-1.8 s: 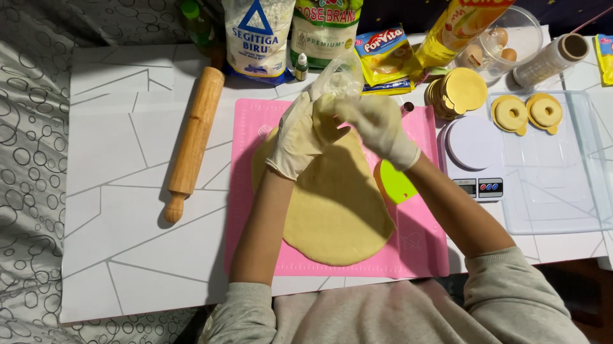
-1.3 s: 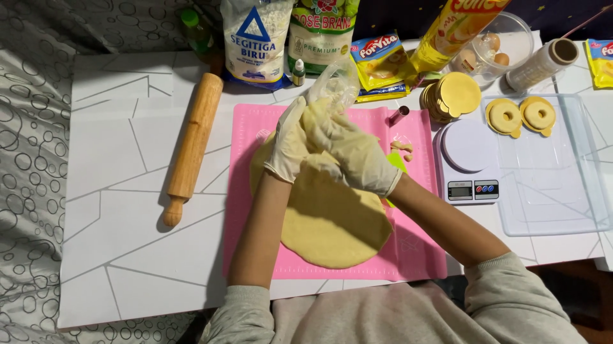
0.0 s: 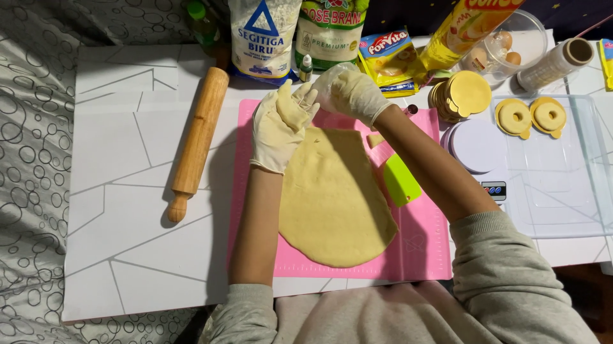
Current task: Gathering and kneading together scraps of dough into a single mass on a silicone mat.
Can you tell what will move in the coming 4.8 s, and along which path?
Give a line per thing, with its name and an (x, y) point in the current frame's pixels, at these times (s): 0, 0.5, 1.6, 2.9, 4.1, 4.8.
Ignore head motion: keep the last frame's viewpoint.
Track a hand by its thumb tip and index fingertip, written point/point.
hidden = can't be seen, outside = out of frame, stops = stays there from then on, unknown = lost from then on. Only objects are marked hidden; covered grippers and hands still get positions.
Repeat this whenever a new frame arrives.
small lump of dough scraps: (291, 108) (294, 110) (332, 130) (340, 136) (364, 144) (332, 155)
green plastic dough scraper: (401, 180) (401, 180) (401, 180) (401, 180) (401, 180) (415, 177)
left hand: (273, 93)/(291, 78) (278, 93)/(295, 84) (327, 103)/(344, 112) (326, 131)/(340, 125) (363, 154)/(354, 134) (323, 136)/(339, 133)
right hand: (317, 92)/(330, 99) (346, 86)/(340, 91) (340, 154)/(334, 148) (346, 159)/(341, 135) (364, 136)/(363, 125) (401, 192)/(419, 177)

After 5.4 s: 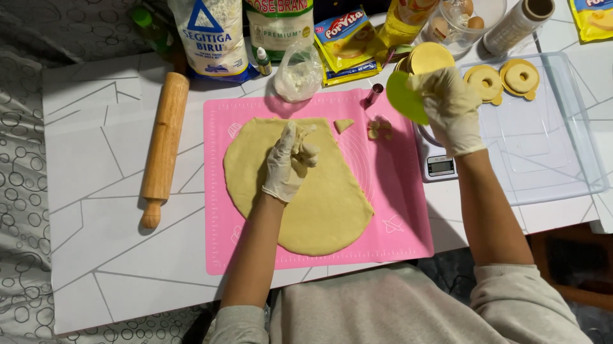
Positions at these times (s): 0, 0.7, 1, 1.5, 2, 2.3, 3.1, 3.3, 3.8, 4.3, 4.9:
small lump of dough scraps: (299, 146) (293, 142) (297, 138) (298, 144) (304, 135) (302, 116) (314, 87) (308, 89) (288, 97) (284, 96) (288, 101)
green plastic dough scraper: (407, 97) (340, 77) (332, 81) stops
left hand: (288, 127)/(302, 131) (281, 126)/(310, 124) (285, 125)/(301, 118) (286, 117)/(316, 122) (291, 111)/(316, 119) (283, 98)/(307, 98) (282, 53)/(318, 54) (282, 56)/(316, 56) (272, 65)/(303, 73) (257, 53)/(290, 79) (285, 68)/(295, 52)
right hand: (402, 120)/(402, 112) (365, 64)/(352, 62) (333, 89)/(335, 85) (335, 106)/(334, 128) (329, 110)/(319, 128) (317, 103)/(314, 92) (326, 65)/(325, 68) (329, 41)/(327, 85) (345, 52)/(329, 53) (346, 45)/(342, 57) (338, 49)/(338, 61)

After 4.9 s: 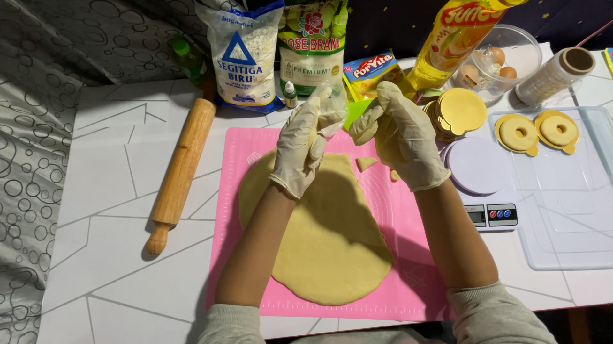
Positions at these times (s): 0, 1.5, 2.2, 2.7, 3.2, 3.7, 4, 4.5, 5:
small lump of dough scraps: (312, 136) (341, 119) (322, 111) (340, 114) (347, 120) (341, 117) (343, 120) (351, 111) (350, 112)
left hand: (313, 103)/(324, 89) (343, 125)/(341, 119) (329, 125)/(315, 88) (354, 130)/(328, 75) (346, 121)/(329, 91) (339, 108)/(346, 118) (332, 101)/(336, 108) (351, 128)/(342, 92) (346, 126)/(337, 98)
right hand: (372, 88)/(370, 100) (339, 129)/(353, 116) (341, 126)/(342, 112) (337, 122)/(343, 113) (358, 106)/(359, 120) (352, 102)/(352, 93) (343, 122)/(337, 92) (355, 109)/(364, 107) (363, 112)/(365, 134)

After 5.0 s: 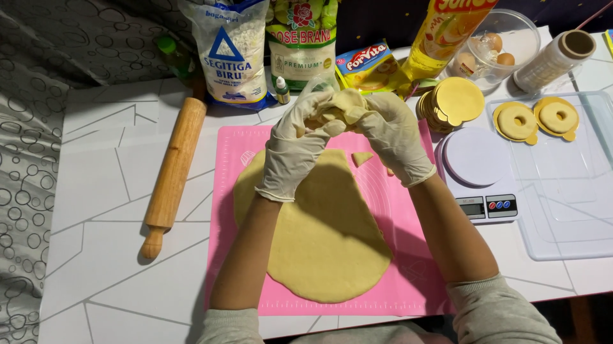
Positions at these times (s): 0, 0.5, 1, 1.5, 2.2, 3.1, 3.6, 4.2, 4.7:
small lump of dough scraps: (343, 108) (335, 113) (321, 106) (334, 124) (335, 124) (337, 120) (339, 123) (323, 108) (337, 115)
left hand: (339, 123)/(329, 94) (323, 110)/(326, 108) (297, 102)/(314, 102) (315, 106)/(313, 86) (337, 130)/(323, 97) (340, 121)/(340, 109) (324, 132)/(312, 84) (318, 102)/(311, 92) (324, 127)/(334, 114)
right hand: (356, 108)/(359, 131) (323, 123)/(335, 101) (334, 105)/(342, 85) (359, 122)/(324, 98) (315, 155)/(318, 133) (327, 105)/(353, 116) (336, 145)/(364, 137) (313, 130)/(339, 73) (334, 119)/(332, 82)

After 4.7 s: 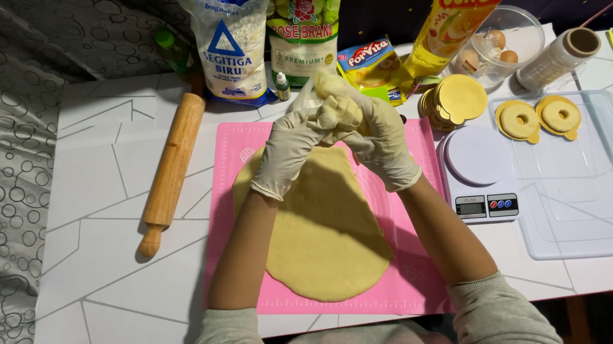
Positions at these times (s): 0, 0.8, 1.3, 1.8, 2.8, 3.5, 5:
small lump of dough scraps: (340, 113) (332, 116) (335, 117) (333, 121) (308, 108) (308, 109) (301, 126)
left hand: (326, 124)/(337, 111) (304, 90)/(319, 76) (334, 92)/(338, 84) (332, 120)/(327, 98) (302, 105)/(313, 115) (299, 97)/(314, 113) (287, 86)/(308, 103)
right hand: (337, 116)/(335, 78) (317, 126)/(322, 107) (326, 137)/(324, 107) (317, 118)/(317, 105) (413, 60)/(393, 106) (401, 79)/(403, 112) (388, 97)/(365, 101)

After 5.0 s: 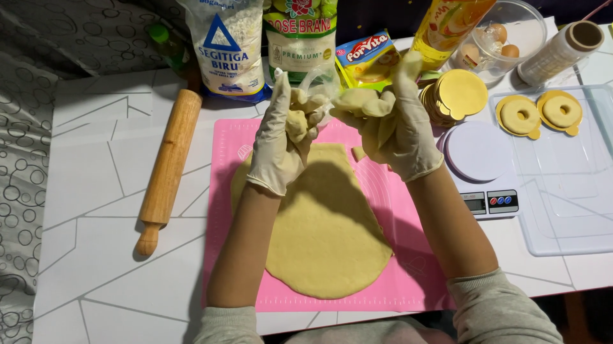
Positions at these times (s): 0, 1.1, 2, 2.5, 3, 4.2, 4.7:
small lump of dough scraps: (298, 122) (301, 103) (272, 123) (272, 123) (276, 123) (298, 130) (293, 126)
left hand: (283, 82)/(304, 99) (272, 90)/(296, 71) (256, 85)/(254, 71) (257, 90)/(250, 81) (265, 101)/(260, 85) (294, 85)/(319, 109) (281, 89)/(304, 117)
right hand: (386, 93)/(363, 97) (371, 74)/(351, 82) (373, 74)/(353, 106) (351, 92)/(335, 107) (335, 78)/(332, 120) (368, 78)/(392, 96) (380, 78)/(375, 96)

